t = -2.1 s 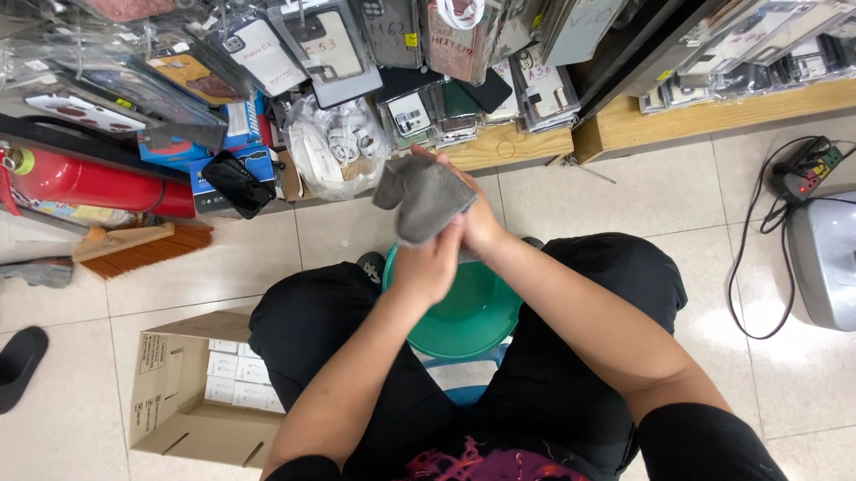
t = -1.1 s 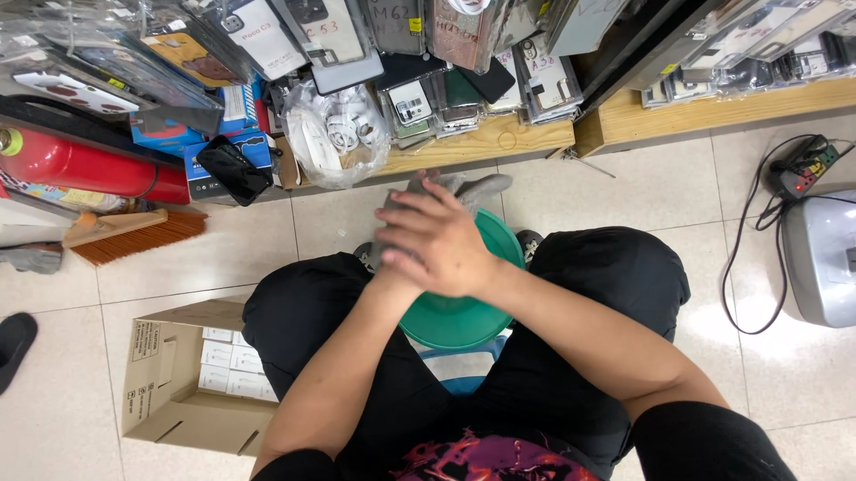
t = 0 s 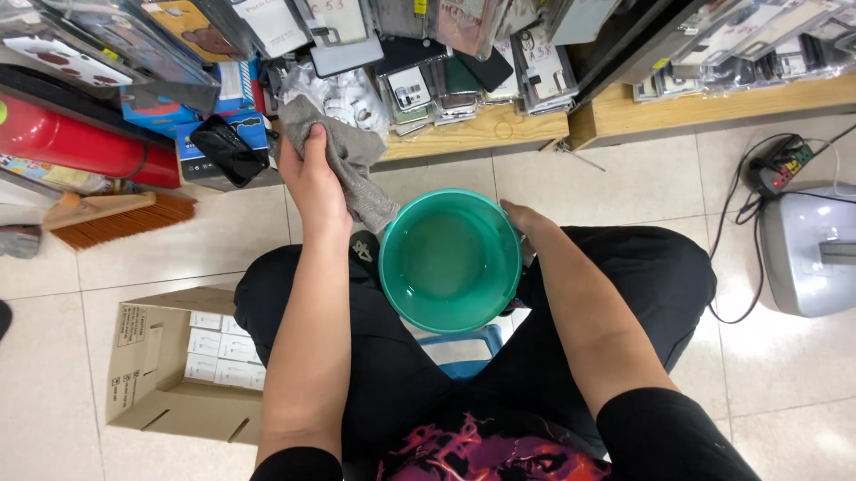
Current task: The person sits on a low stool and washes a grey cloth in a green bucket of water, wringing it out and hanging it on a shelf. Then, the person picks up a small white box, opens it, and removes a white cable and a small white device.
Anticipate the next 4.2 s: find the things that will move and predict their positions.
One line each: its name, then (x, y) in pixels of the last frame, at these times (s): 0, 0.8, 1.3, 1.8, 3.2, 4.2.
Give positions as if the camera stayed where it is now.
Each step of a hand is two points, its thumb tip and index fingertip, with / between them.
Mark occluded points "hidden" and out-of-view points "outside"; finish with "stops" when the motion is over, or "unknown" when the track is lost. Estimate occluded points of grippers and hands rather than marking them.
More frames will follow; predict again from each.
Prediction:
grey cloth: (345, 158) (321, 176) (326, 166) (356, 166) (404, 163) (392, 163)
green plastic bucket: (449, 261) (450, 262) (455, 265) (567, 195) (699, 209) (695, 188)
left hand: (327, 126)/(319, 112) (294, 140)/(292, 130) (296, 135)/(289, 120) (322, 130)/(324, 123) (381, 111)/(380, 118) (380, 128)/(363, 122)
right hand: (499, 191)/(506, 210) (522, 222)/(528, 235) (460, 236)/(477, 242) (620, 143)/(616, 164) (849, 176)/(795, 183) (727, 258)/(728, 274)

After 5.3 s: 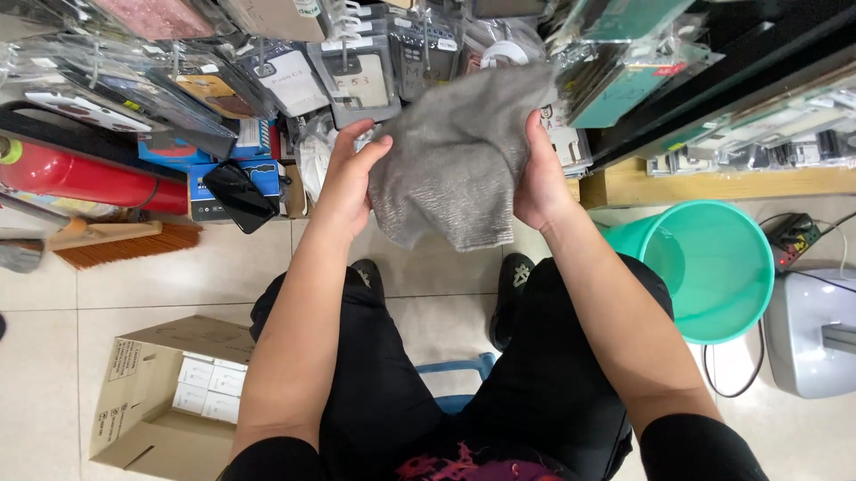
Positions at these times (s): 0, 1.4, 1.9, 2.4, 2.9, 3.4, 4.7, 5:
grey cloth: (455, 160) (453, 131) (452, 158) (467, 231) (444, 157) (453, 202) (410, 144) (418, 150)
left hand: (382, 136)/(361, 114) (330, 105)/(331, 97) (303, 161)/(330, 137) (453, 209)/(447, 190) (390, 166)/(381, 145) (431, 201)/(423, 150) (301, 116)/(296, 117) (293, 113)/(292, 114)
right hand: (536, 101)/(482, 115) (559, 107)/(554, 102) (556, 133)/(547, 121) (473, 201)/(459, 188) (476, 174)/(487, 168) (469, 182)/(481, 199) (520, 158)/(519, 149) (536, 140)/(542, 126)

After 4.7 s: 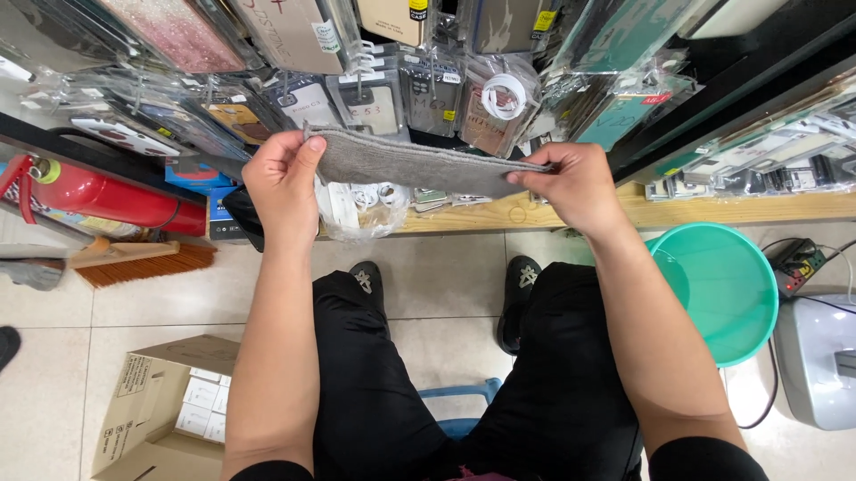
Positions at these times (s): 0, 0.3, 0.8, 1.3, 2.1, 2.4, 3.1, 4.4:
grey cloth: (417, 164) (424, 169) (424, 172) (449, 185) (442, 207) (444, 211) (432, 164) (435, 90)
left hand: (319, 138)/(315, 139) (312, 135)/(311, 136) (315, 141)/(315, 141) (365, 157)/(361, 160) (450, 192)/(441, 186) (450, 192)/(443, 186) (437, 194)/(427, 181) (412, 75)/(402, 57)
right hand: (519, 178)/(518, 169) (534, 161)/(539, 148) (533, 161)/(537, 153) (528, 152)/(532, 158) (455, 194)/(451, 184) (456, 189)/(450, 189) (457, 205)/(443, 187) (460, 62)/(467, 59)

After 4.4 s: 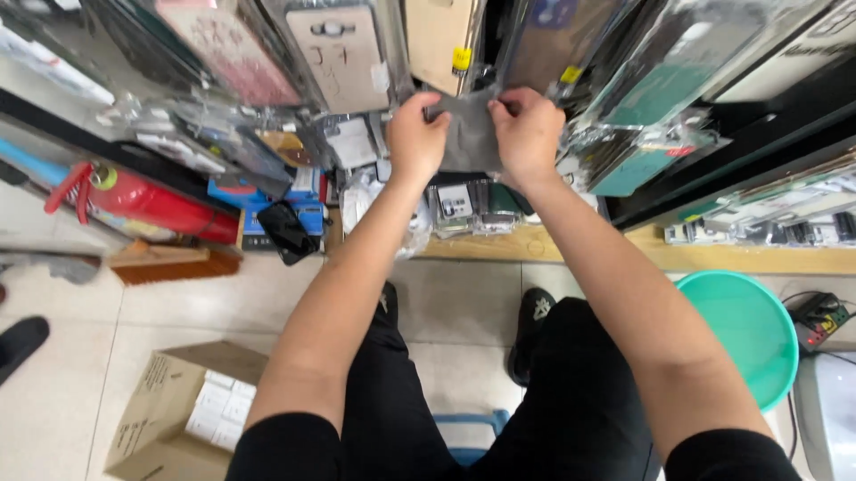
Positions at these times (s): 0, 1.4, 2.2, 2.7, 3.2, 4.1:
small flat white cable box: hidden (359, 212) (337, 221) (392, 223) (400, 240) (376, 256)
left hand: (448, 117)/(440, 99) (371, 231)/(342, 217) (327, 218)/(320, 218) (372, 219)/(364, 221) (375, 234)/(362, 241) (371, 276)/(359, 260)
right hand: (494, 108)/(501, 105) (548, 258)/(542, 254) (577, 359)/(529, 365) unknown

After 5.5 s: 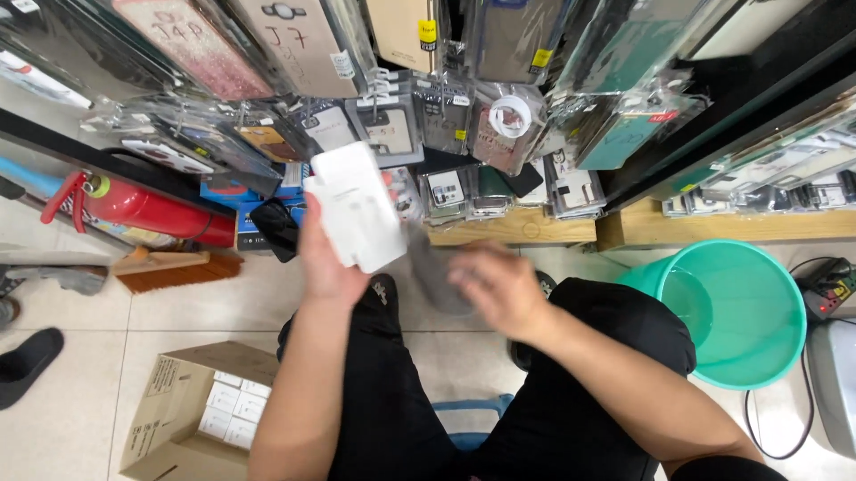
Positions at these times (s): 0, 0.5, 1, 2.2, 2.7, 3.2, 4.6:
grey cloth: (439, 270) (472, 256) (423, 296) (420, 276) (495, 289) (442, 279) (439, 113)
small flat white cable box: (356, 206) (327, 370) (320, 384) (320, 384) (320, 384) (320, 384) (320, 376)
left hand: (319, 191)/(354, 167) (316, 354)/(291, 319) (424, 337)/(401, 277) (375, 257)/(417, 221) (421, 264)/(448, 240) (390, 261)/(417, 223) (318, 382)/(291, 359)
right hand: (454, 275)/(448, 269) (480, 224)/(477, 225) (463, 312)/(424, 282) (439, 365)/(421, 306) (438, 375)/(430, 284) (456, 367)/(448, 339) (470, 110)/(473, 108)

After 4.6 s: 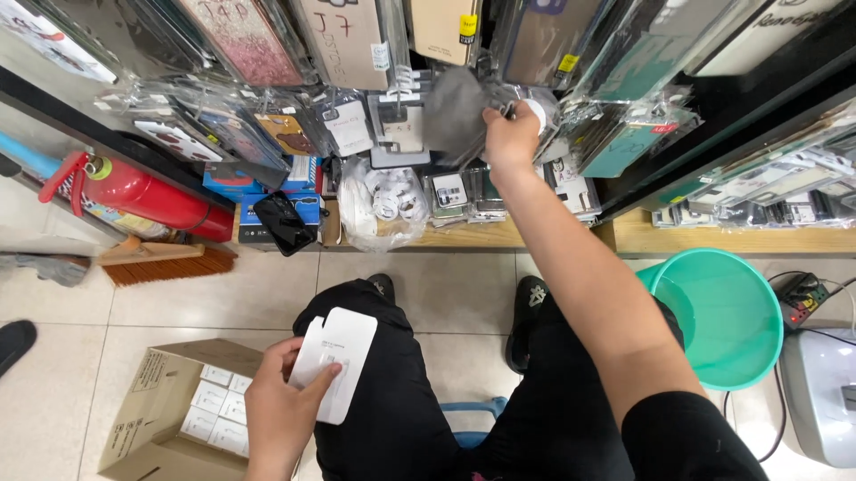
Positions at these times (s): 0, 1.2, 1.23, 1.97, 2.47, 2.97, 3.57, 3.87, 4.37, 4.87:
small flat white cable box: (334, 362) (394, 331) (397, 328) (454, 240) (448, 254) (460, 253) (466, 254) (496, 237) (442, 199) (427, 208)
left hand: (335, 366)/(305, 344) (404, 331)/(386, 304) (407, 329)/(388, 302) outside (677, 412)/(712, 393) (616, 403)/(646, 383) outside/(678, 430) (456, 268)/(443, 230) (447, 217)/(438, 209) (437, 228)/(431, 201)
right hand: (490, 110)/(493, 108) (497, 124)/(504, 135) (498, 125)/(505, 139) (448, 237)/(456, 238) (450, 260)/(457, 246) (461, 258)/(469, 248) (470, 257)/(479, 251) (486, 237)/(501, 235) (387, 457)/(366, 443) (492, 258)/(489, 254)

